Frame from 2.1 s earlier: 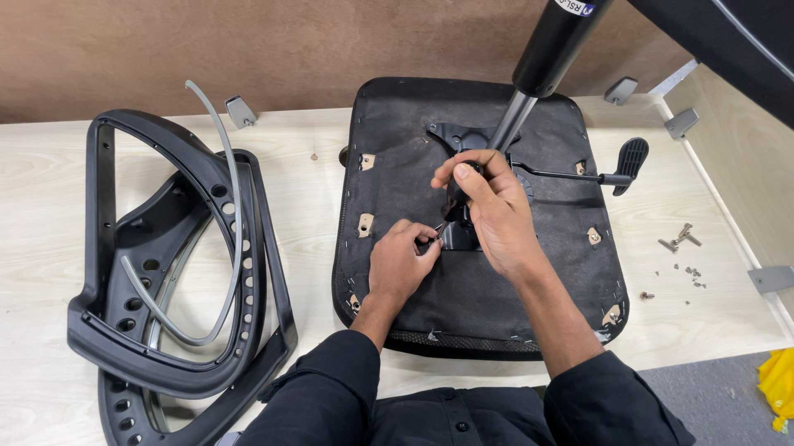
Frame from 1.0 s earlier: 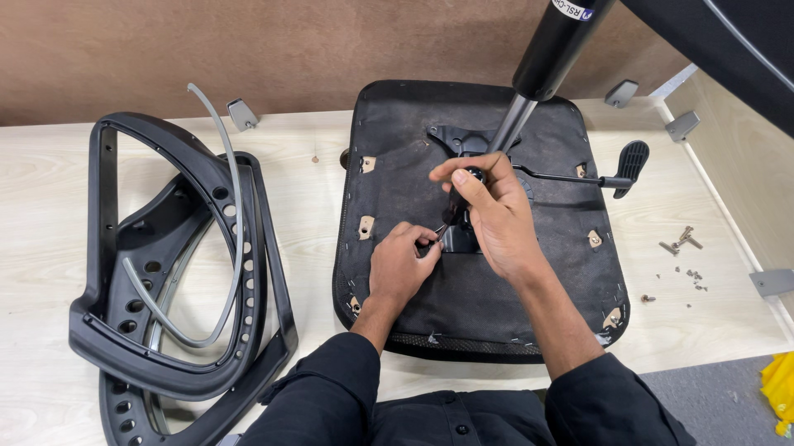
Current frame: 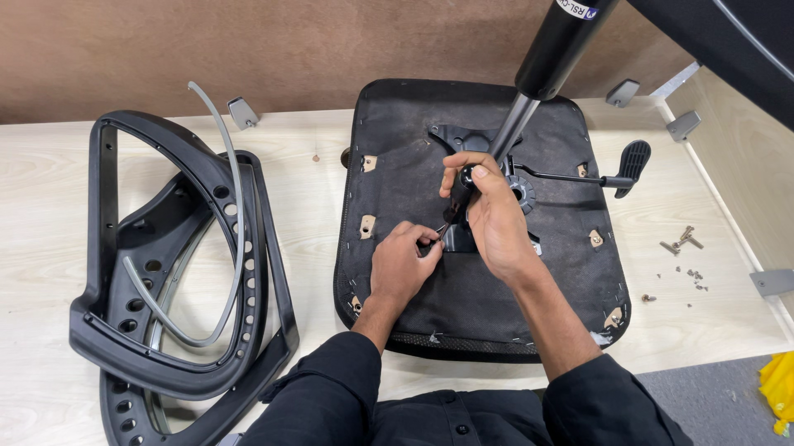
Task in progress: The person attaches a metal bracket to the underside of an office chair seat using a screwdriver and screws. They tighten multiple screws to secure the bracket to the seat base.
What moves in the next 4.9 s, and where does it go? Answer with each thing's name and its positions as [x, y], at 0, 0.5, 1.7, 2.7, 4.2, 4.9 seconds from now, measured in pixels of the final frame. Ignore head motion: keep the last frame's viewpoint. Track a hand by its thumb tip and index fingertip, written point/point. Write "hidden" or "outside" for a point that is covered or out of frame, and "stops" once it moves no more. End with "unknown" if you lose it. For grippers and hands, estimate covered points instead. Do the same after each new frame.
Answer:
right hand: [478, 168]/[449, 164] [467, 169]/[458, 163] [462, 176]/[460, 172] [477, 169]/[452, 170] [486, 164]/[462, 165] [491, 166]/[470, 165]

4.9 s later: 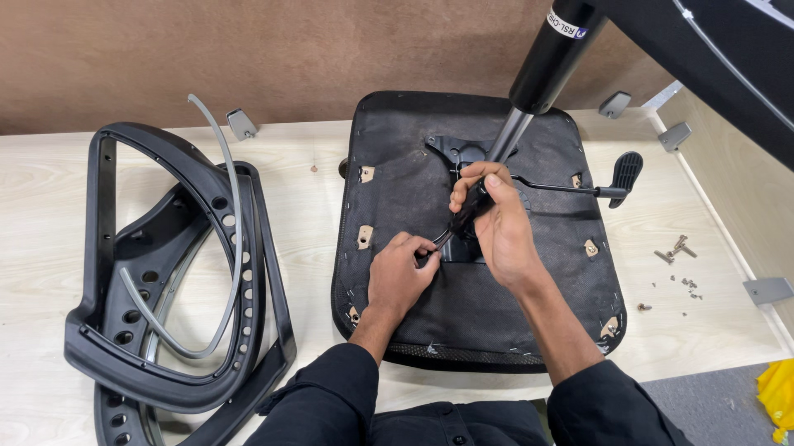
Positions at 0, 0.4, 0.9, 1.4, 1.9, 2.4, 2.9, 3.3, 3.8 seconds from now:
black-handled screwdriver: [465, 213] [463, 215] [463, 212] [460, 215] [465, 211] [464, 213] [456, 223] [539, 206] [557, 190]
left hand: [437, 257]/[432, 250] [436, 256]/[432, 250] [437, 255]/[432, 249] [438, 255]/[433, 249] [437, 256]/[432, 250] [438, 255]/[433, 249] [437, 257]/[433, 248] [490, 223]/[485, 214] [518, 209]/[513, 200]
right hand: [488, 177]/[467, 176] [477, 179]/[469, 180] [490, 178]/[462, 178] [469, 180]/[464, 180] [486, 172]/[470, 175] [476, 175]/[467, 173] [471, 200]/[456, 195] [597, 189]/[571, 186] [615, 175]/[581, 155]

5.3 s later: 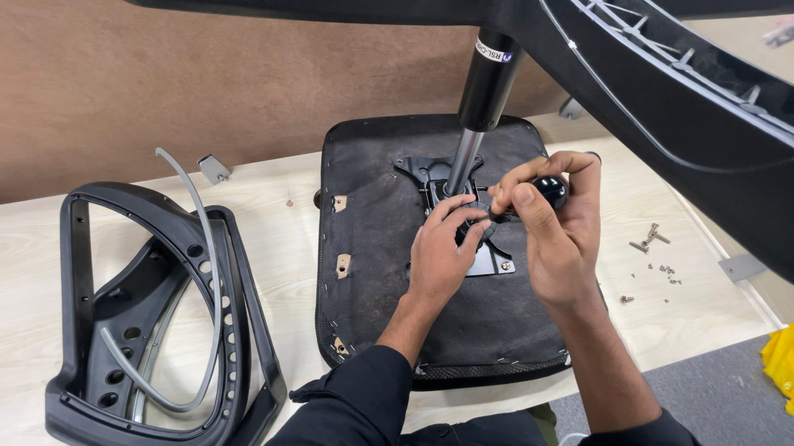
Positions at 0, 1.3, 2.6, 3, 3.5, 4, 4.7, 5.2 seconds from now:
right hand: [528, 187]/[537, 172] [533, 195]/[510, 172] [530, 191]/[527, 171] [526, 191]/[529, 172] [528, 194]/[522, 174] [528, 191]/[526, 175] [520, 191]/[529, 174] [516, 188]/[528, 164]

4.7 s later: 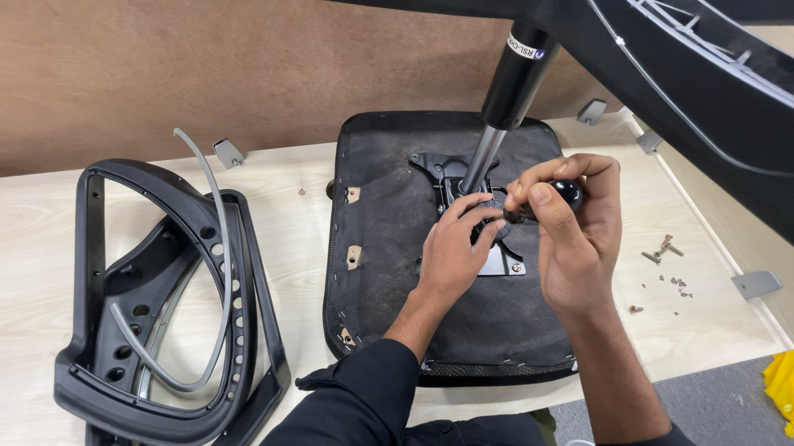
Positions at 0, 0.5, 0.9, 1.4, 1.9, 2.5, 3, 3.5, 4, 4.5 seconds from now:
right hand: [544, 191]/[555, 174] [540, 187]/[554, 163] [545, 187]/[550, 168] [539, 187]/[541, 173] [537, 191]/[538, 173] [537, 192]/[543, 180] [530, 194]/[544, 179] [539, 198]/[534, 187] [537, 196]/[523, 183] [545, 194]/[530, 178]

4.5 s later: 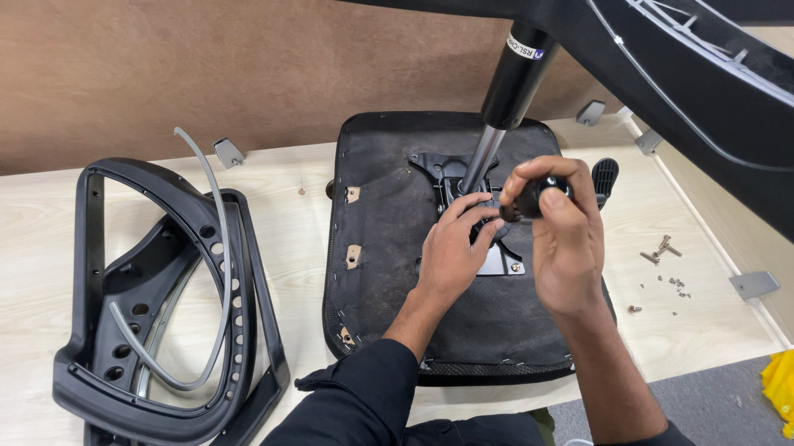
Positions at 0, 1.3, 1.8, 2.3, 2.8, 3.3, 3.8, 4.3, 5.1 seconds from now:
black-handled screwdriver: [522, 206] [524, 207] [523, 208] [535, 201] [527, 202] [521, 199] [540, 207] [562, 226] [579, 234]
right hand: [545, 193]/[530, 178] [544, 206]/[527, 182] [532, 206]/[518, 177] [531, 202]/[531, 179] [513, 199]/[529, 182] [507, 202]/[522, 181] [514, 193]/[527, 189] [567, 195]/[576, 209] [594, 193]/[607, 209]

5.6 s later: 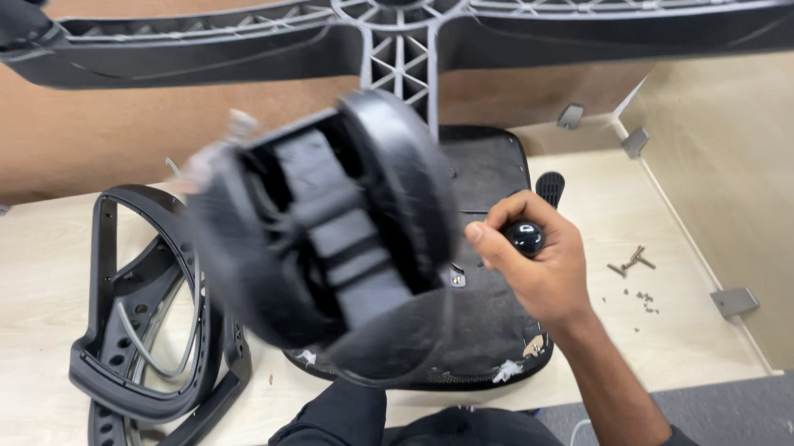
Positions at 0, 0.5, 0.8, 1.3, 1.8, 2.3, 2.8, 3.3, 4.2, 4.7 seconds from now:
black-handled screwdriver: [524, 239] [556, 262] [535, 287] [547, 293] [549, 288] [493, 313] [504, 275] [526, 265] [543, 204] [537, 214]
black office chair seat with bracket and wheeled base: [453, 263] [453, 263] [405, 242] [412, 230] [409, 229] [391, 235] [378, 238] [377, 230] stops
left hand: [429, 246]/[404, 233] [427, 261]/[400, 252] [420, 297]/[390, 270] [416, 318]/[384, 299] [411, 318]/[382, 298] [362, 319]/[341, 296] [404, 335]/[363, 311] [469, 367]/[421, 297] [397, 347]/[361, 305] [397, 344]/[356, 311]
right hand: [478, 231]/[489, 231] [522, 256]/[529, 249] [516, 292]/[529, 271] [519, 308]/[547, 268] [514, 307]/[545, 267] [468, 328]/[508, 291] [480, 283]/[493, 276] [472, 255]/[482, 219] [522, 214]/[538, 214] [486, 215]/[520, 213]

